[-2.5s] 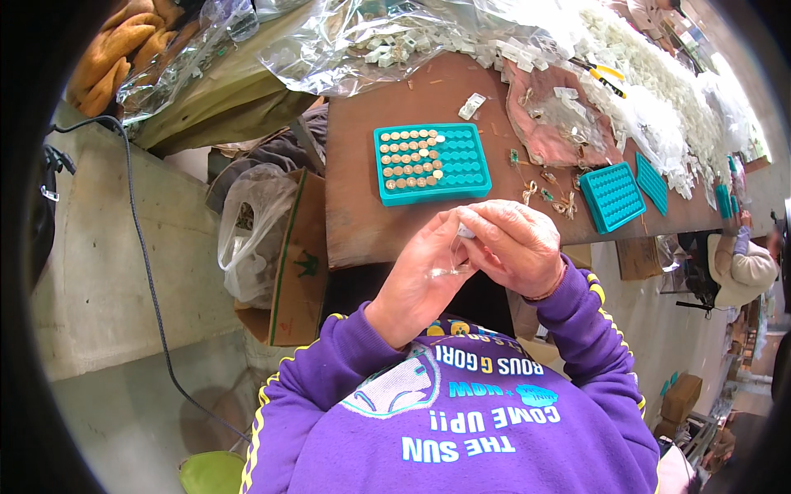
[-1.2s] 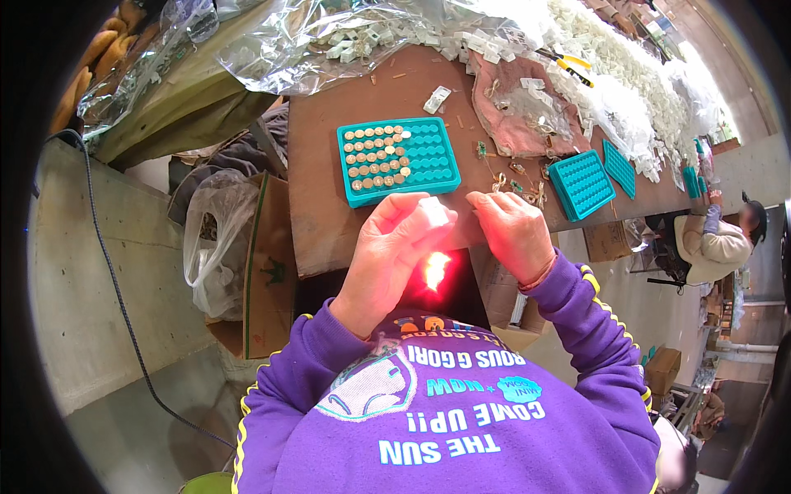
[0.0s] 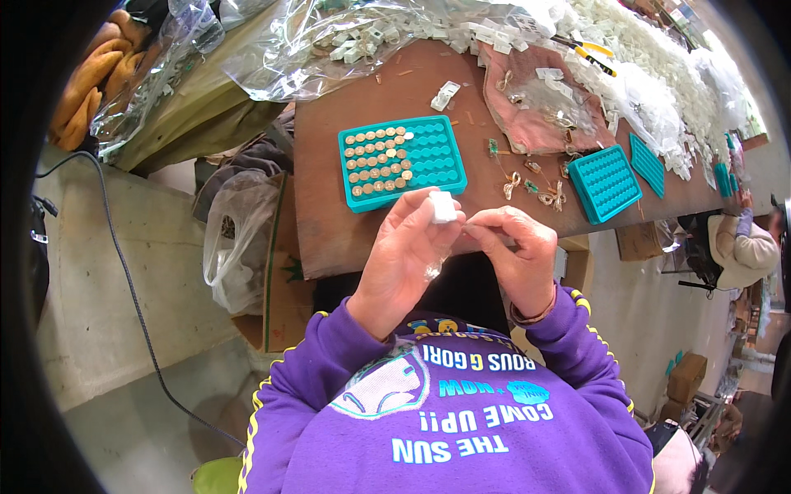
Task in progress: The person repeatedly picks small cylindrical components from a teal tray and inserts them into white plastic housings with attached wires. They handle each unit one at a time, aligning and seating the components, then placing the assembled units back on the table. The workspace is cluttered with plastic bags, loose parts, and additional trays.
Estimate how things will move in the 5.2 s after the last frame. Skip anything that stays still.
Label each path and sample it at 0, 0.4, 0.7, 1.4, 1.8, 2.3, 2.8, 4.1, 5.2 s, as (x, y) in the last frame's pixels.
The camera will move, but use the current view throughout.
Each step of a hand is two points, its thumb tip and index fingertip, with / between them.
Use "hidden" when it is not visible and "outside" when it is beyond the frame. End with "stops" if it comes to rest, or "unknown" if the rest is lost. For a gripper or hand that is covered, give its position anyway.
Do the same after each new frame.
white plastic housing with LED wire: (442, 207) (444, 202) (449, 212) (453, 221) (454, 221) (456, 220) (453, 217) (450, 214) hidden
left hand: (418, 202)/(433, 191) (423, 199)/(437, 187) (431, 209)/(441, 195) (434, 208)/(447, 199) (438, 210)/(450, 204) (444, 211)/(455, 208) (441, 205)/(454, 203) (431, 202)/(449, 201) (374, 78)/(382, 28)
right hand: (475, 233)/(474, 222) (479, 212)/(476, 210) (477, 215)/(477, 212) (474, 213)/(472, 210) (473, 218)/(474, 212) (476, 218)/(477, 214) (466, 213)/(467, 211) (466, 208)/(469, 205) (553, 222)/(549, 221)

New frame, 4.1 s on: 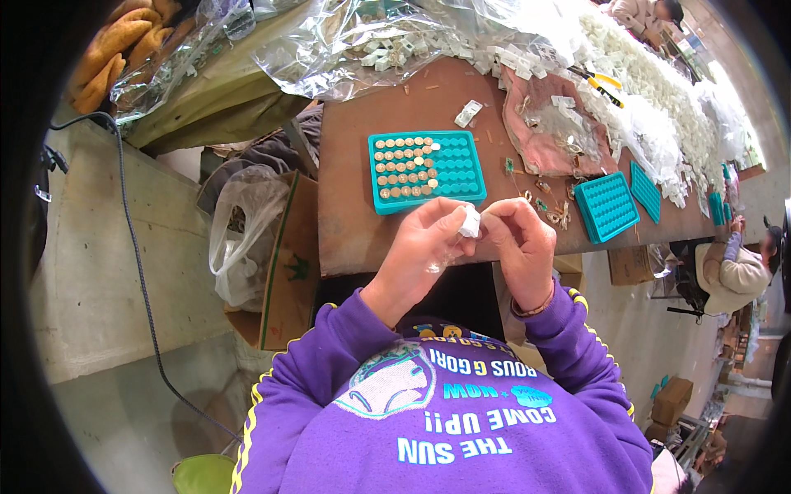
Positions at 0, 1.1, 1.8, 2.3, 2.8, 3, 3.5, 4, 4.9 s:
white hinged plastic housing: (468, 114) (468, 114) (477, 64) (415, 163) (467, 187) (471, 189) (472, 195) (470, 197) (458, 199)
coiled LED wire with green circuit board: (524, 191) (524, 191) (524, 191) (503, 184) (500, 236) (501, 240) (501, 246) (501, 256) (486, 265)
left hand: (455, 209)/(469, 211) (406, 88)/(421, 42) (474, 81)/(463, 68) (426, 183)/(425, 175) (463, 210)/(457, 195) (469, 219)/(458, 201) (468, 225)/(462, 210) (468, 226)/(462, 211) (465, 222)/(449, 212)
right hand: (485, 219)/(488, 216) (560, 238)/(557, 237) (543, 215)/(547, 207) (495, 176)/(504, 165) (491, 212)/(482, 211) (489, 215)/(478, 216) (493, 215)/(482, 220) (483, 225)/(482, 229) (478, 243)/(474, 239)

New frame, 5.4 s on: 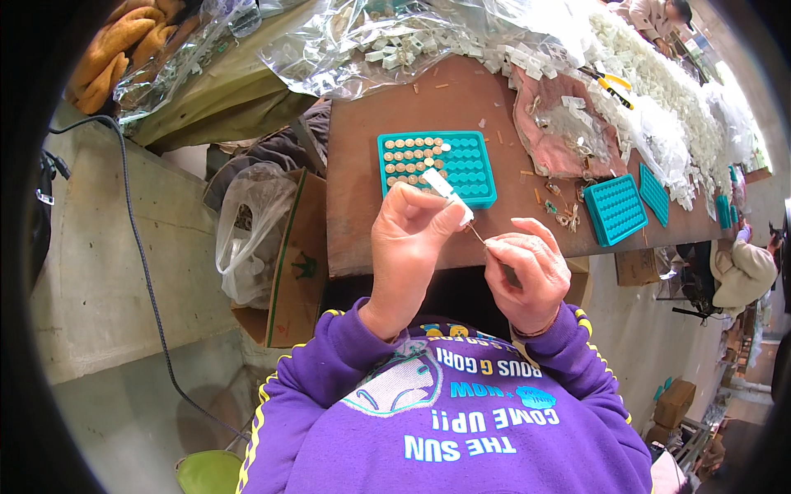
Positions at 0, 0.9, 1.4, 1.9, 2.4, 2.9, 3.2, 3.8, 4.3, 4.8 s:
white hinged plastic housing: (447, 196) (459, 201) (459, 202) (461, 203) (464, 208) (415, 215) (419, 202) (430, 205) (439, 206) (444, 210)
coiled LED wire with green circuit board: (484, 246) (481, 243) (482, 245) (484, 237) (467, 264) (453, 265) (445, 265) (430, 266) (437, 268) (438, 276)
button cell battery: (441, 182) (441, 182) (441, 182) (441, 182) (441, 182) (441, 182) (437, 188) (442, 174) (439, 217) (441, 222)
left hand: (457, 209)/(440, 209) (474, 227)/(452, 223) (474, 224)/(452, 219) (473, 226)/(452, 222) (447, 211)/(458, 214) (400, 227)/(406, 219) (405, 213)/(410, 204) (410, 216)/(418, 203) (423, 217)/(427, 207) (433, 223)/(435, 215)
right hand: (491, 249)/(493, 243) (481, 248)/(480, 242) (486, 250)/(485, 248) (495, 237)/(498, 231) (470, 245)/(471, 238) (459, 191)/(465, 181) (446, 187)/(454, 179) (450, 174)/(455, 167) (453, 225)/(456, 214) (460, 227)/(453, 219)

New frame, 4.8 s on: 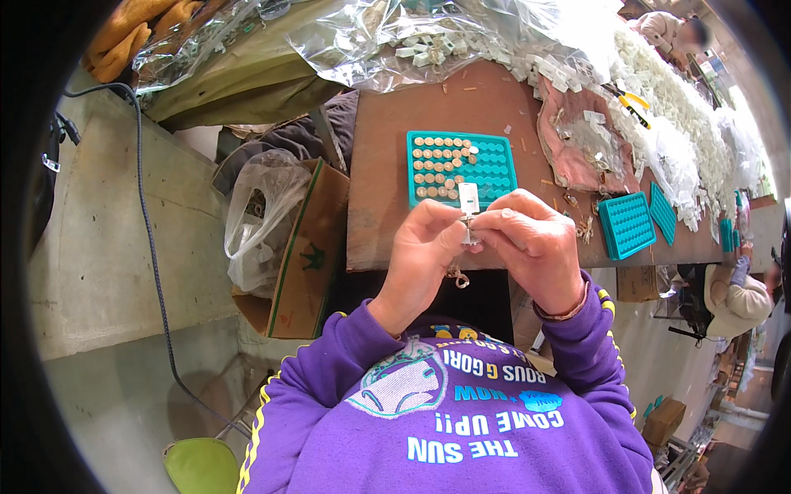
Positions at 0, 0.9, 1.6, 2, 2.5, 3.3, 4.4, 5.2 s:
left hand: (458, 223)/(459, 215) (451, 216)/(457, 212) (442, 210)/(450, 206) (445, 213)/(451, 209) (458, 221)/(460, 214) (463, 224)/(465, 219) (460, 225)/(462, 215) (451, 214)/(456, 210)
right hand: (484, 230)/(479, 221) (480, 244)/(468, 225) (478, 217)/(476, 193) (485, 227)/(485, 210) (486, 243)/(485, 228) (493, 244)/(490, 233) (500, 221)/(499, 214) (488, 239)/(477, 217)

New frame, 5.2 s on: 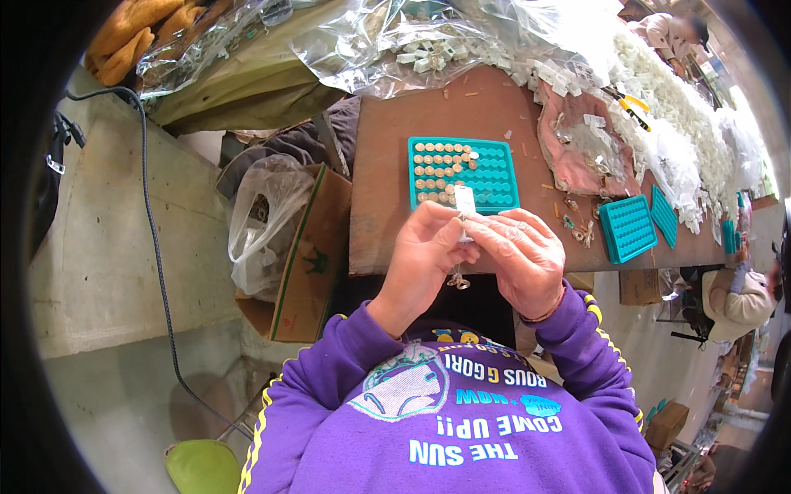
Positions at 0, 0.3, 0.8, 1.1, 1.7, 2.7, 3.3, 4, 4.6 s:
white hinged plastic housing: (465, 210) (446, 207) (454, 209) (461, 211) (474, 216) (465, 206) (475, 221) (492, 236) (509, 243)
coiled LED wire with green circuit board: (459, 280) (454, 273) (457, 274) (462, 273) (459, 281) (452, 279) (451, 285) (478, 291) (490, 284)
button cell battery: (460, 184) (460, 184) (460, 184) (477, 204) (473, 222) hidden hidden hidden hidden
left hand: (452, 219)/(457, 215) (429, 220)/(434, 210) (436, 220)/(442, 210) (445, 221)/(449, 214) (460, 227)/(463, 220) (451, 214)/(459, 213) (457, 224)/(469, 219) (472, 220)/(503, 216) (500, 242)/(505, 235)
right hand: (489, 243)/(477, 222) (479, 205)/(480, 192) (474, 204)/(476, 196) (486, 208)/(486, 197) (484, 227)/(484, 213) (483, 247)/(471, 229) (494, 214)/(494, 187) (501, 251)/(502, 230) (516, 248)/(517, 232)

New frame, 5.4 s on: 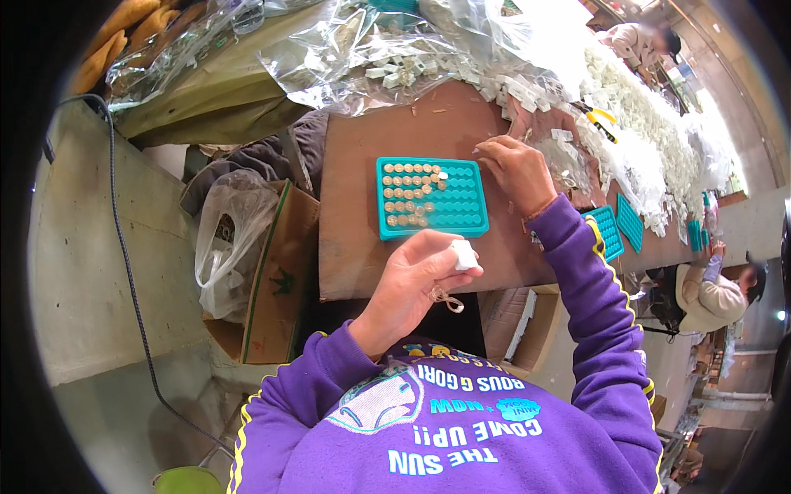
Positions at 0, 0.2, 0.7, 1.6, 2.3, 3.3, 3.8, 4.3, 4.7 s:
thin orange insulating tab: hidden hidden (499, 165) (471, 254) (467, 255) (475, 257) (471, 258) (477, 260) (481, 261)
left hand: (447, 250)/(457, 244) (451, 256)/(457, 250) (451, 257)/(455, 250) (435, 242)/(442, 232) (439, 246)/(443, 234) (435, 243)/(445, 236) (436, 245)/(446, 237) (438, 246)/(450, 239) (448, 256)/(458, 250)
right hand: (487, 156)/(482, 146) (483, 160)/(476, 156) (510, 166)/(503, 158) (472, 265)/(478, 252) (472, 260)/(481, 251) (473, 263)/(481, 253) (473, 262)/(478, 260) (487, 257)/(489, 257) (486, 258)/(489, 258)

